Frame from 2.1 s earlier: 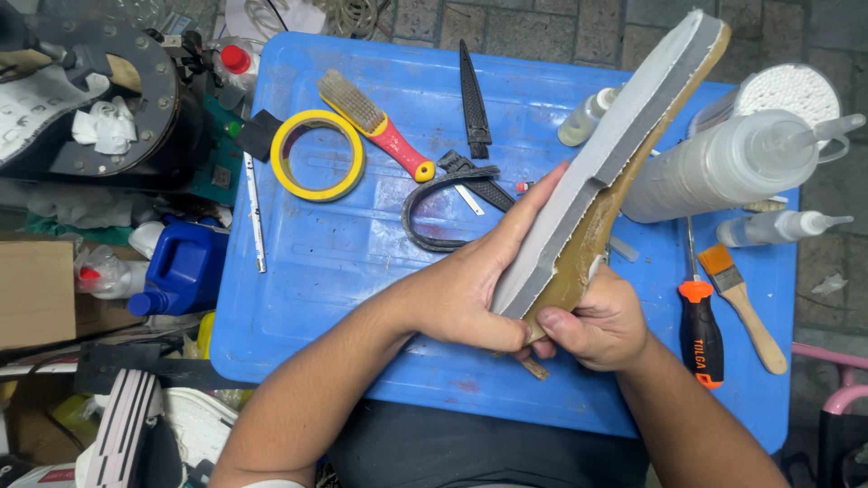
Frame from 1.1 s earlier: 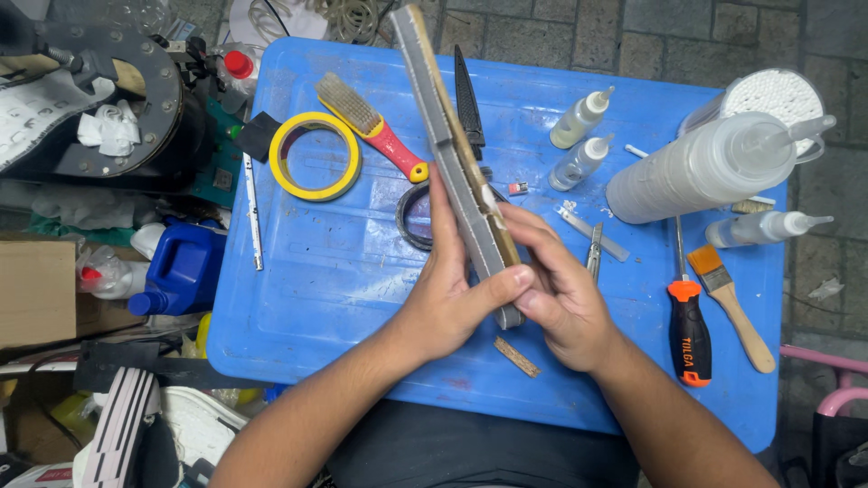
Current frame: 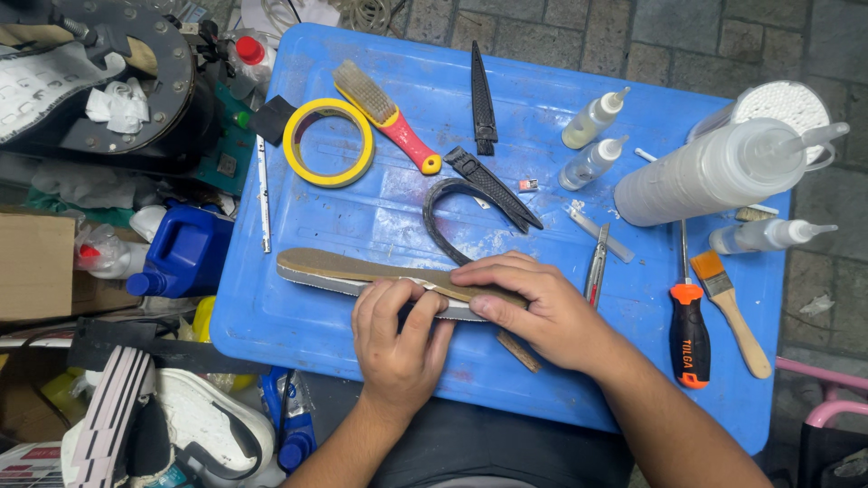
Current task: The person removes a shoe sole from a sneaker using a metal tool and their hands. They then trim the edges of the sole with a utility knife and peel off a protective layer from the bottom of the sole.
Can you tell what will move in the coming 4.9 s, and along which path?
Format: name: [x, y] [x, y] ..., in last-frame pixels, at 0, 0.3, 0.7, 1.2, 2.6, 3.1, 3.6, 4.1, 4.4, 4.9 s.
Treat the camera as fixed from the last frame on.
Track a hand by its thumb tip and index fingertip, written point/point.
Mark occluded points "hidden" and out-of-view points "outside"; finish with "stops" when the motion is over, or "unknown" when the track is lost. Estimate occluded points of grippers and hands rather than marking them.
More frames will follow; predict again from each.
left hand: [448, 316]/[440, 296] [447, 315]/[450, 293] [461, 305]/[459, 294] [468, 298]/[455, 311] [462, 298]/[461, 298] [470, 298]/[467, 304] [464, 300]/[472, 277] [471, 295]/[471, 299] [466, 297]/[462, 302] [467, 297]/[455, 307]
right hand: [479, 305]/[460, 282] [473, 311]/[461, 287] [476, 279]/[481, 275] [476, 261]/[479, 267] [485, 307]/[470, 283] [479, 265]/[483, 270] [495, 279]/[490, 286] [499, 267]/[488, 265] [499, 272]/[491, 271] [499, 269]/[493, 273]

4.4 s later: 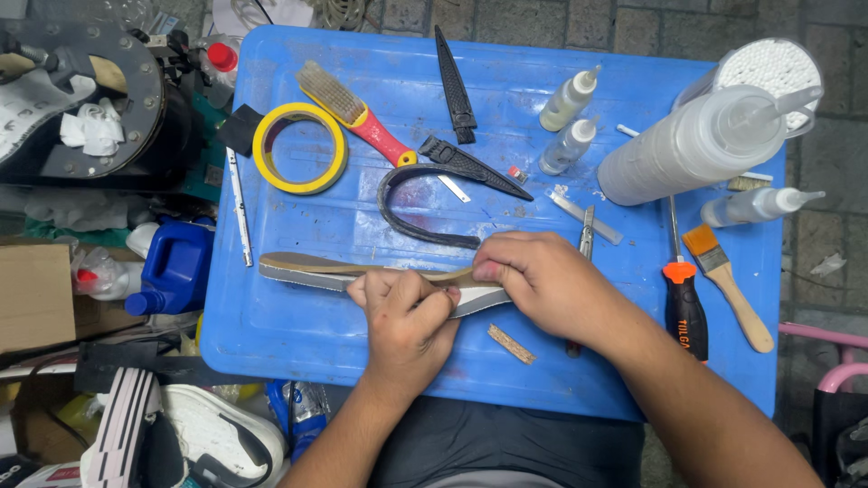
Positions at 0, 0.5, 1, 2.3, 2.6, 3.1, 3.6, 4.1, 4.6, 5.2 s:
tan and grey layered shoe sole: [384, 279] [384, 280] [386, 282] [388, 297] [391, 295] [394, 310] [387, 307] [388, 311] stops
grey and red utility knife: [586, 241] [586, 241] [586, 241] [586, 241] [586, 241] [585, 285] [616, 325] [579, 325] [556, 334] [530, 336]
left hand: [458, 302]/[452, 309] [459, 302]/[446, 314] [461, 313]/[447, 310] [429, 314]/[430, 286] [438, 298]/[428, 283] [431, 298]/[433, 293] [434, 296]/[430, 284] [438, 307]/[431, 289] [439, 308]/[423, 301] [440, 308]/[426, 300]
right hand: [488, 274]/[481, 273] [489, 271]/[483, 274] [498, 303]/[473, 288] [503, 282]/[483, 272] [516, 296]/[497, 278] [569, 305]/[589, 271] [631, 335]/[621, 304] [577, 335]/[573, 299] [529, 354]/[522, 322] [494, 352]/[489, 324]

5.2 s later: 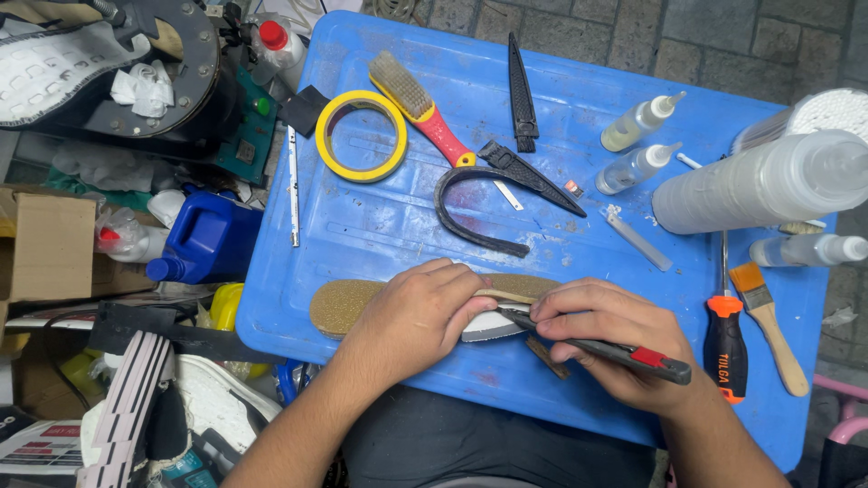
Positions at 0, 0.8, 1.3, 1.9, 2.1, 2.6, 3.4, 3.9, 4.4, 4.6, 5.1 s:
tan and grey layered shoe sole: [439, 306] [441, 306] [440, 307] [440, 306] [441, 306] [442, 307] [442, 320] [534, 306] [458, 300] [452, 302] [447, 299]
grey and red utility knife: [597, 344] [634, 347] [588, 349] [557, 349] [562, 345] [608, 348] [662, 307] stops
left hand: [493, 306]/[477, 296] [494, 306]/[471, 299] [490, 300]/[480, 297] [490, 297]/[479, 297] [491, 296]/[479, 299] [494, 292]/[474, 297] [492, 362]/[523, 277] [546, 347]/[541, 254] [537, 314]/[555, 256] [542, 315]/[553, 254] [515, 301]/[525, 285]
right hand: [547, 357]/[547, 328] [583, 355]/[582, 328] [538, 361]/[536, 334] [515, 363]/[514, 334] [523, 358]/[522, 332] [555, 351]/[559, 325] [650, 322]/[637, 299] [614, 343]/[641, 267] [544, 312]/[559, 225] [571, 296]/[550, 228] [541, 310]/[548, 256]

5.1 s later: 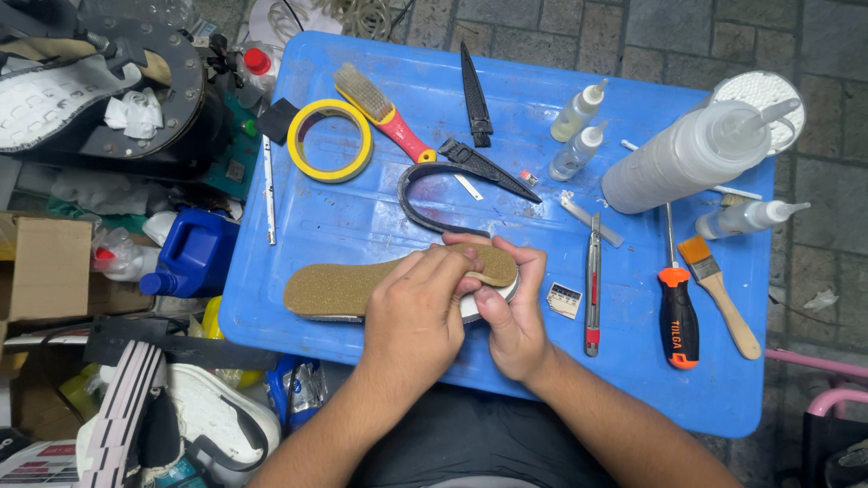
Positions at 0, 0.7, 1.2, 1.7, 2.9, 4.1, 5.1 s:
tan and grey layered shoe sole: [401, 287] [396, 293] [392, 306] [388, 296] [386, 295] stops
grey and red utility knife: [593, 285] [593, 285] [593, 285] [593, 285] [593, 285] [609, 298] [547, 304]
left hand: [464, 286]/[470, 270] [496, 312]/[463, 288] [475, 288]/[461, 292] [492, 252]/[476, 252] [460, 264]/[459, 265] [464, 278]/[467, 271] [462, 274]/[452, 281]
right hand: [486, 292]/[493, 244] [465, 320]/[482, 248] [468, 306]/[474, 252] [484, 266]/[476, 216] [510, 288]/[509, 251] [643, 318]/[595, 297] [513, 317]/[517, 297]

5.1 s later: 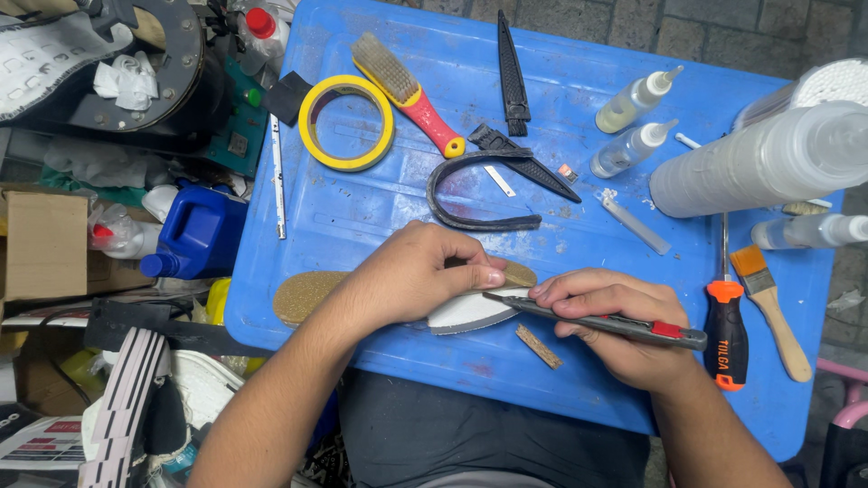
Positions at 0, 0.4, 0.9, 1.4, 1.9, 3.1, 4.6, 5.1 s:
tan and grey layered shoe sole: [404, 296] [405, 297] [404, 296] [403, 297] [405, 297] [402, 298] [448, 314] [430, 307]
grey and red utility knife: [599, 321] [614, 314] [640, 321] [594, 326] [613, 327] [600, 317] [618, 274] [618, 274]
left hand: [498, 277]/[483, 282] [498, 278]/[481, 283] [498, 276]/[479, 282] [495, 275]/[479, 280] [497, 275]/[477, 278] [495, 274]/[473, 277] [530, 379]/[575, 299] [561, 369]/[526, 308]
right hand: [553, 329]/[561, 308] [570, 321]/[574, 302] [591, 330]/[596, 308] [549, 333]/[555, 313] [565, 330]/[571, 313] [557, 322]/[564, 307] [561, 376]/[527, 241] [515, 365]/[517, 274]

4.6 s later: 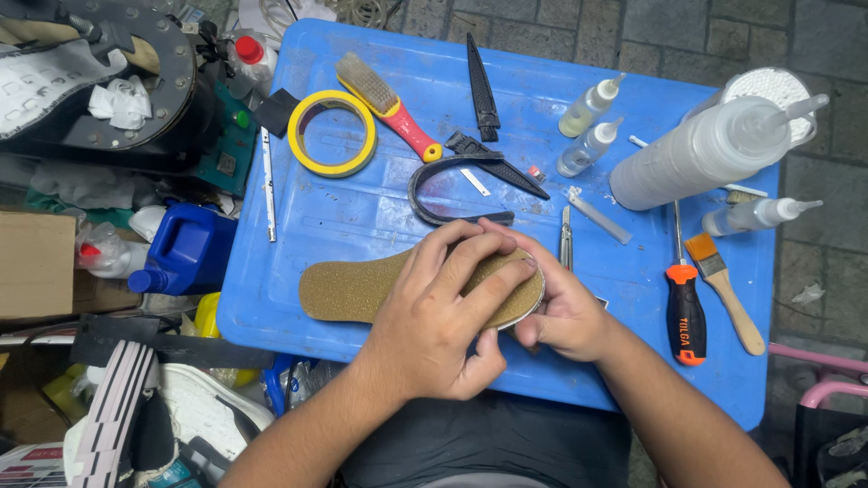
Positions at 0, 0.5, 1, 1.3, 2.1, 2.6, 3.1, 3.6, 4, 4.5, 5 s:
tan and grey layered shoe sole: [420, 287] [406, 288] [402, 271] [400, 266] [402, 258] [401, 261] [421, 238] [456, 267] [440, 300] [466, 315] [430, 341]
left hand: [494, 340]/[526, 262] [523, 334]/[489, 279] [510, 298]/[488, 267] [503, 286]/[488, 270] [508, 315]/[465, 306] [489, 322]/[457, 307] [507, 270]/[473, 264] [380, 322]/[360, 237] [413, 268]/[382, 202] [464, 267]/[416, 192] [456, 283]/[442, 204]
right hand: [522, 338]/[493, 227] [488, 344]/[487, 260] [479, 331]/[484, 246] [485, 317]/[483, 237] [505, 315]/[490, 243] [506, 315]/[487, 253] [531, 266]/[524, 203] [592, 263]/[579, 222] [524, 367]/[482, 317] [462, 292]/[448, 263] [467, 293]/[457, 289]

